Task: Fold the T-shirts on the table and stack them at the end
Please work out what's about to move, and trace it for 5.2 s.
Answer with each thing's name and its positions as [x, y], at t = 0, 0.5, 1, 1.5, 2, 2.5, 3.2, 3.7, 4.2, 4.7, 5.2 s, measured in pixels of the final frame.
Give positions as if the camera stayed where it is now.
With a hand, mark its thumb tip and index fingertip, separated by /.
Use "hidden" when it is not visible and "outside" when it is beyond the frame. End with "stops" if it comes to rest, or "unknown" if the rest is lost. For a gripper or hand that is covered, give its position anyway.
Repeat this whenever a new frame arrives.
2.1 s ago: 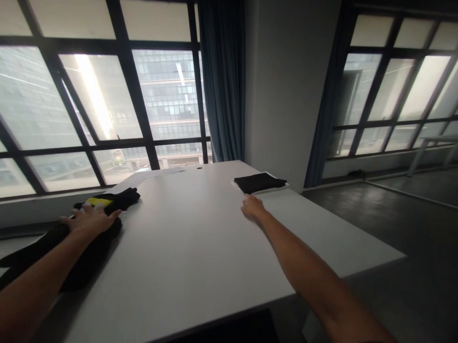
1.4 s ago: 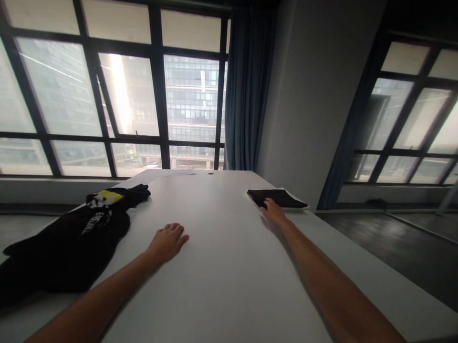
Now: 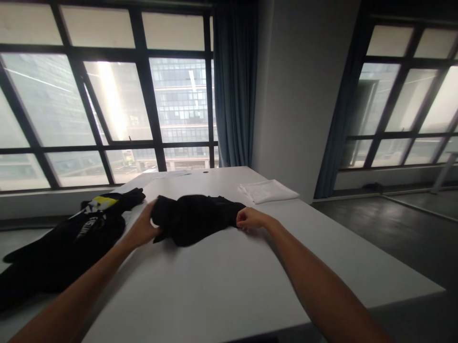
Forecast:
plain black T-shirt: [196, 218] [214, 217] [98, 191] [91, 203] [85, 214] stops
white T-shirt: [269, 191] [269, 191] [269, 191] [269, 191] [251, 192] [214, 214] [232, 229] [243, 213] [220, 217] [206, 222] [208, 224]
right hand: [239, 223]/[238, 223] [250, 216]/[248, 216] [252, 215]/[251, 215] [253, 210]/[255, 204] [244, 211]/[244, 207] [219, 225]/[221, 220] [232, 221]/[229, 211] [287, 196]/[287, 197] [258, 197]/[260, 202] [261, 202]/[262, 203] [243, 215]/[243, 213]

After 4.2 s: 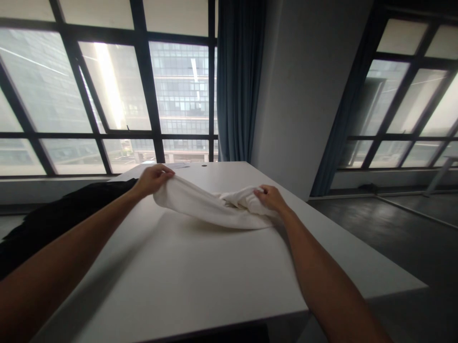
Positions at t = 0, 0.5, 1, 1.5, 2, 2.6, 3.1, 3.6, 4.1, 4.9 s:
white T-shirt: [215, 208] [203, 213] [214, 215] [95, 178] [89, 188] [223, 220] [211, 222] [216, 230] [228, 233] [193, 267]
left hand: [171, 173]/[170, 174] [155, 186]/[149, 184] [192, 205]/[192, 199] [118, 170]/[107, 169] [88, 148]/[98, 151] [196, 236]/[208, 230] [157, 198]/[162, 195] [193, 223]/[198, 222] [203, 220]/[199, 214] [162, 237]/[183, 230]
right hand: [256, 192]/[257, 196] [258, 196]/[259, 197] [239, 208]/[239, 206] [237, 217]/[235, 205] [237, 219]/[235, 213] [249, 209]/[247, 191] [232, 216]/[237, 221] [229, 219]/[228, 215] [236, 224]/[243, 227] [241, 202]/[240, 203]

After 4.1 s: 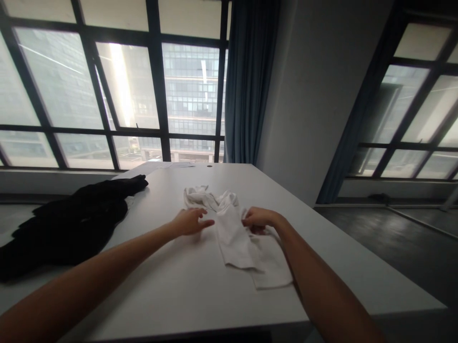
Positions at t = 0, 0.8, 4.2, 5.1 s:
white T-shirt: [233, 234] [197, 265] [193, 202] [207, 224]
left hand: [208, 220]/[204, 213] [168, 234]/[188, 228] [146, 221]/[146, 209] [165, 204]/[166, 204]
right hand: [242, 226]/[248, 230] [247, 204]/[245, 205] [280, 196]/[280, 203] [262, 200]/[267, 204]

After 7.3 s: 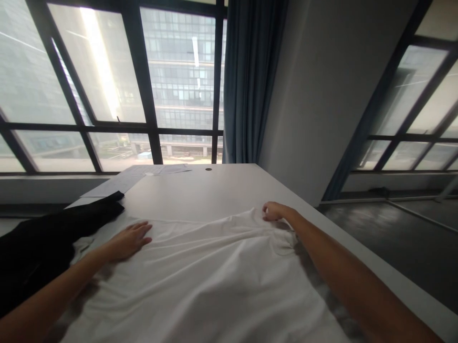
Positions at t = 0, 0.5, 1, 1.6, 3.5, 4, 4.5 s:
white T-shirt: [204, 276] [202, 246] [200, 254] [209, 261] [205, 291] [195, 314] [203, 272]
left hand: [149, 238]/[150, 229] [153, 209]/[147, 197] [159, 230]/[154, 220] [117, 298]/[126, 265] outside outside [70, 294]/[80, 272]
right hand: [265, 222]/[265, 216] [254, 189]/[259, 176] unknown

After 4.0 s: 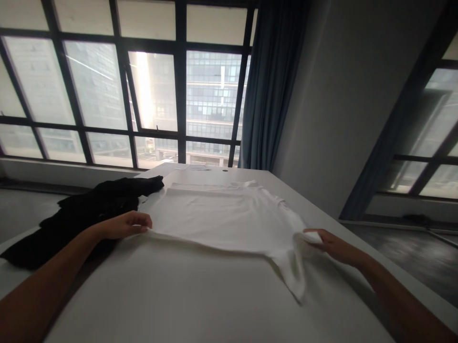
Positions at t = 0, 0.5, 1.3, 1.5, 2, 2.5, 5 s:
white T-shirt: [218, 219] [221, 217] [225, 219] [224, 219] [225, 221] [226, 232] [211, 235]
left hand: [150, 231]/[148, 233] [157, 202]/[152, 203] [151, 222]/[151, 215] [152, 222]/[151, 215] [152, 227]/[150, 219] [152, 234]/[152, 227] [182, 194]/[182, 194]
right hand: [301, 242]/[301, 248] [297, 204]/[299, 214] [316, 242]/[315, 238] [316, 226]/[312, 222] [322, 249]/[323, 242] unknown

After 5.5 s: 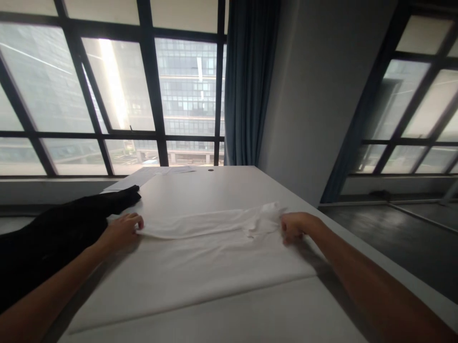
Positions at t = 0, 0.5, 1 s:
left hand: [138, 231]/[141, 228] [133, 242]/[133, 242] [131, 243]/[130, 243]
right hand: [281, 235]/[280, 226] [274, 229]/[267, 226] [288, 242]/[289, 239]

